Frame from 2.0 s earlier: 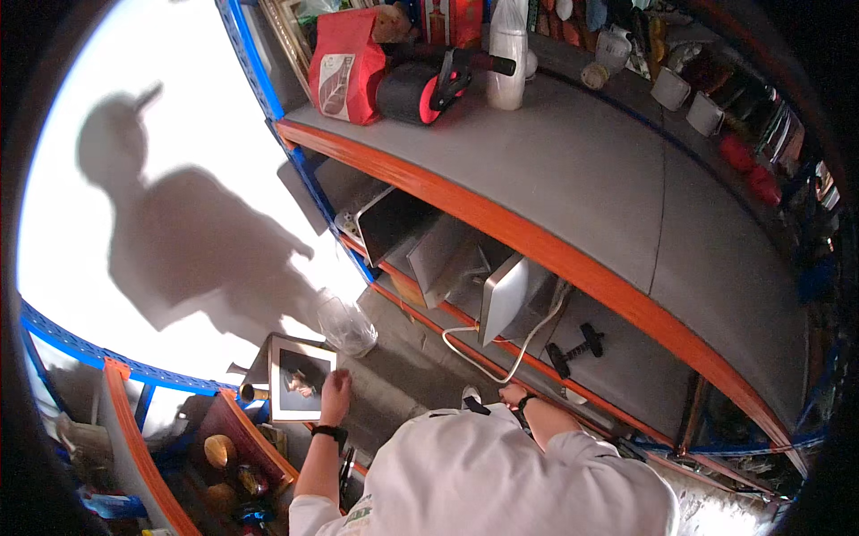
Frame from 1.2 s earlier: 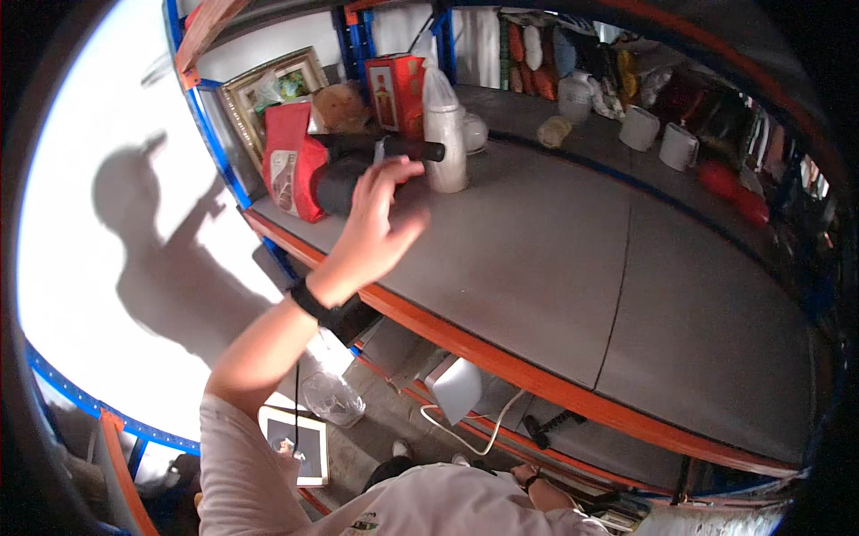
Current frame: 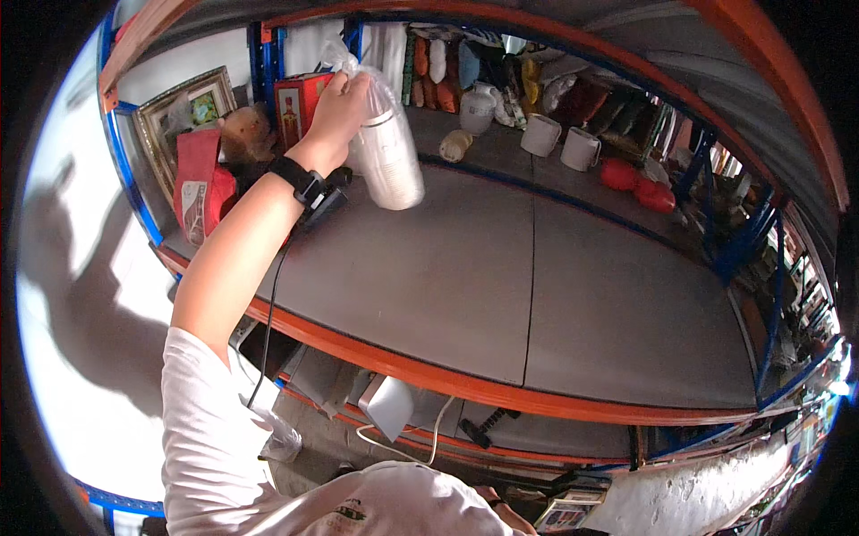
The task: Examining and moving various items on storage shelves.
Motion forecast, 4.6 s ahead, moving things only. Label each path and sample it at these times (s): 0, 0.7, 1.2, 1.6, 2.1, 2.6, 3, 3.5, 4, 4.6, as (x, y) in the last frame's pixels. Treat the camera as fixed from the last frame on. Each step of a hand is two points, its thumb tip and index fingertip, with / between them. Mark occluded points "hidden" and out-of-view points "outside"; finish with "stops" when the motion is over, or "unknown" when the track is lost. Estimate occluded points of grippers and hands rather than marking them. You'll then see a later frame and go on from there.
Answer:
white bottle in a thin plastic bag: (387, 147) (235, 449) outside outside outside outside outside outside hidden hidden
left hand: (365, 76)/(375, 78) (111, 442)/(124, 440) outside outside outside outside outside outside unknown
right hand: (465, 479)/(464, 481) (467, 475)/(469, 476) (416, 474)/(422, 472) outside outside outside outside outside outside outside

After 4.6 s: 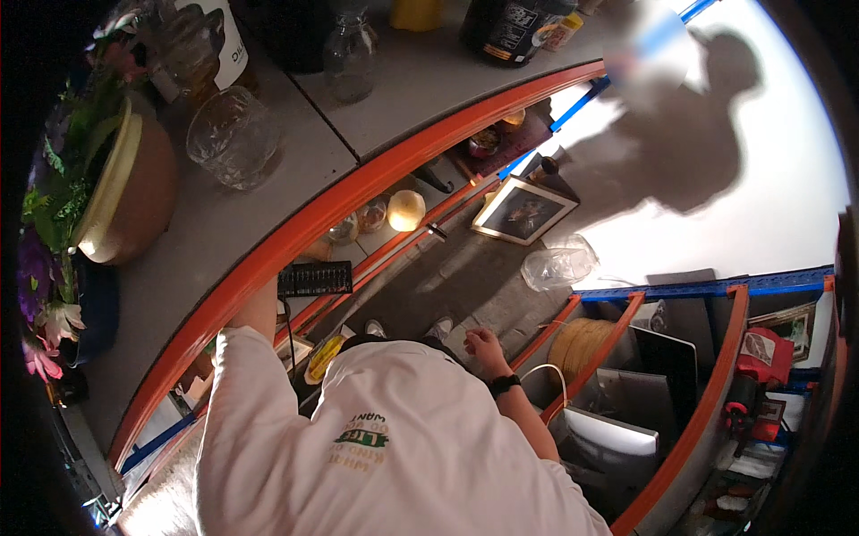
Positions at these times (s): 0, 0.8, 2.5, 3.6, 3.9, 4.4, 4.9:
left hand: (245, 178)/(258, 180) (302, 232)/(313, 239) (415, 297)/(408, 296) (439, 277)/(428, 272) (430, 280)/(421, 279) (442, 281)/(432, 278) (433, 281)/(425, 277)
right hand: (470, 332)/(466, 333) (469, 333)/(465, 335) (518, 365)/(512, 368) (505, 380)/(506, 379) stops

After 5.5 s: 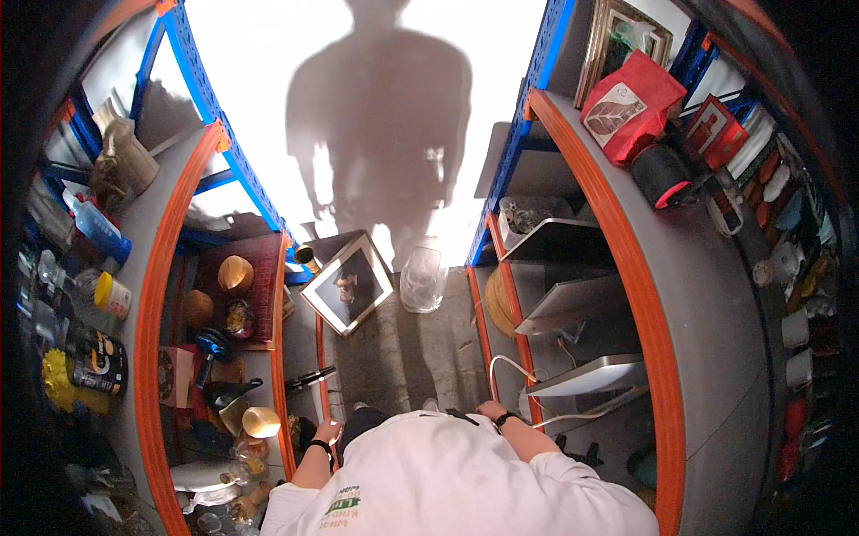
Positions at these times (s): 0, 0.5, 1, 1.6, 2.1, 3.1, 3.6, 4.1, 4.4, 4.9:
left hand: (341, 423)/(337, 426) (341, 424)/(338, 428) (342, 422)/(338, 424) (343, 422)/(338, 424) (342, 419)/(338, 422) (345, 407)/(341, 413) (355, 369)/(352, 368) stops
right hand: (480, 415)/(481, 414) (477, 415)/(477, 414) (479, 415)/(479, 411) (476, 413)/(478, 411) (480, 414)/(480, 409) (485, 419)/(485, 418) (484, 409)/(482, 414) (573, 324)/(572, 312) (697, 256)/(715, 248) (713, 204)/(727, 186)

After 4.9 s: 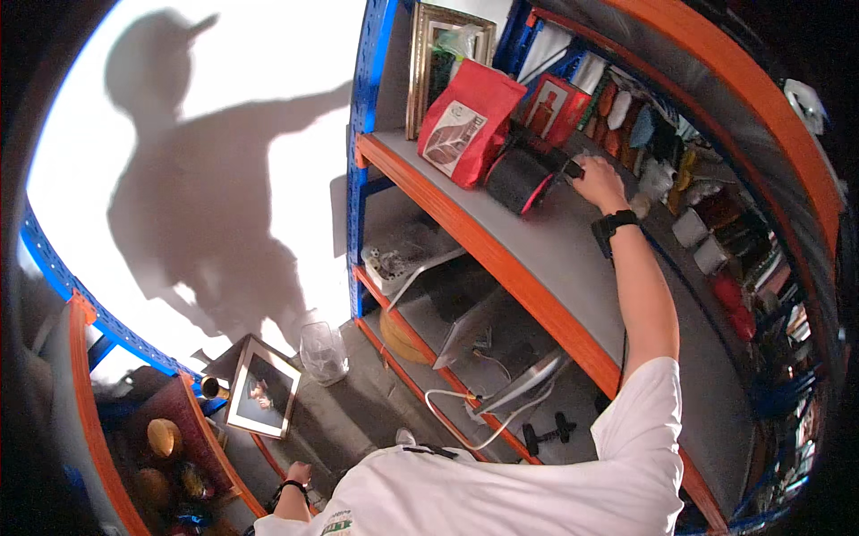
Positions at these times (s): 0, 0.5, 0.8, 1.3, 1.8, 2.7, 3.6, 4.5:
black and red ab roller: (523, 178) (527, 179) (547, 188) (599, 278) (379, 423) (316, 479) outside outside
left hand: (312, 468)/(312, 470) (328, 452)/(323, 453) (326, 461)/(322, 462) (316, 433)/(313, 433) (256, 402)/(277, 396) (319, 520)/(325, 521) outside outside
right hand: (576, 184)/(585, 160) (576, 190)/(579, 180) (589, 212)/(595, 213) (656, 301)/(660, 290) (449, 408)/(442, 383) (306, 432)/(292, 431) outside (314, 507)/(313, 510)

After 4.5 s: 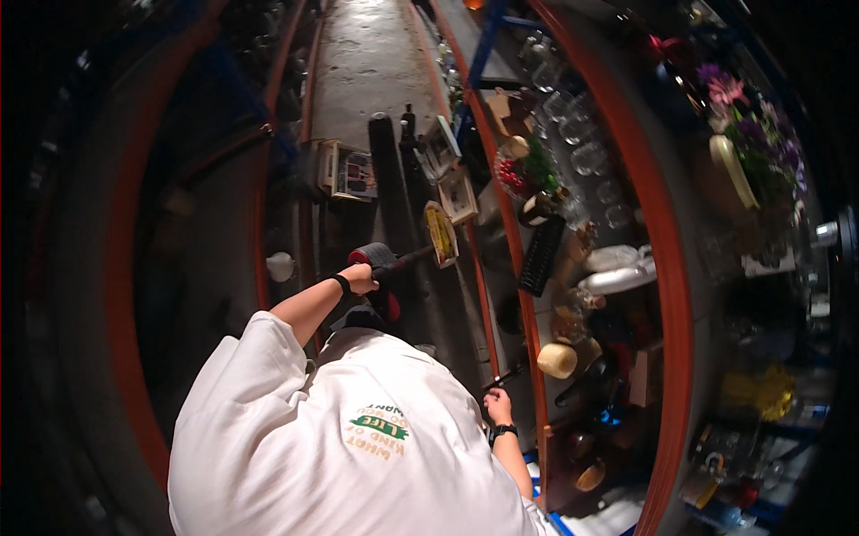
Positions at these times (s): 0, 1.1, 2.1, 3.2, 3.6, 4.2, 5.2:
black and red ab roller: (378, 272) (235, 178) (216, 198) (221, 209) stops
red paper pouch with leaf label: hidden hidden hidden hidden hidden outside (180, 508)
left hand: (377, 288)/(366, 284) (240, 209)/(239, 215) (234, 225)/(223, 232) (271, 405)/(268, 402) outside unknown
right hand: (488, 396)/(491, 391) (450, 252)/(451, 250) (448, 249)/(448, 251) (341, 270)/(341, 272) (175, 432)/(178, 428) (182, 471)/(181, 467) (134, 441)/(150, 448)

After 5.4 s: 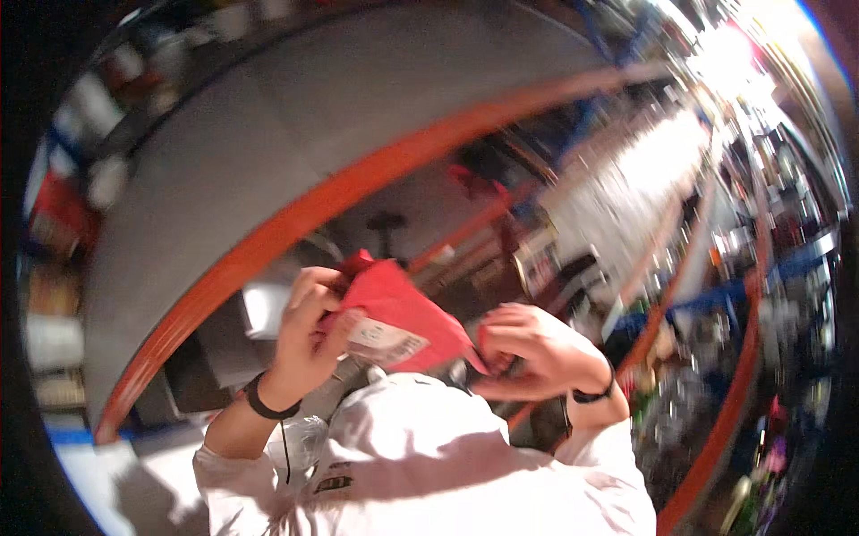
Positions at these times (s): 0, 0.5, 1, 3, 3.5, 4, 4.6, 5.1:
red paper pouch with leaf label: (399, 322) (498, 330) (515, 373) hidden hidden hidden hidden hidden
stack of white cups in plastic sleeve: (48, 340) (48, 340) (48, 340) (48, 340) (47, 338) (54, 334) (89, 351) (171, 417)
left hand: (362, 314)/(341, 313) (471, 310)/(471, 298) (349, 380)/(345, 378) (237, 425)/(233, 421) unknown
right hand: (483, 389)/(507, 361) (511, 359)/(513, 360) (509, 388)/(507, 391) (348, 376)/(352, 378) (255, 390)/(253, 388) (258, 366)/(250, 367) (261, 385)/(253, 384) (177, 428)/(145, 384)

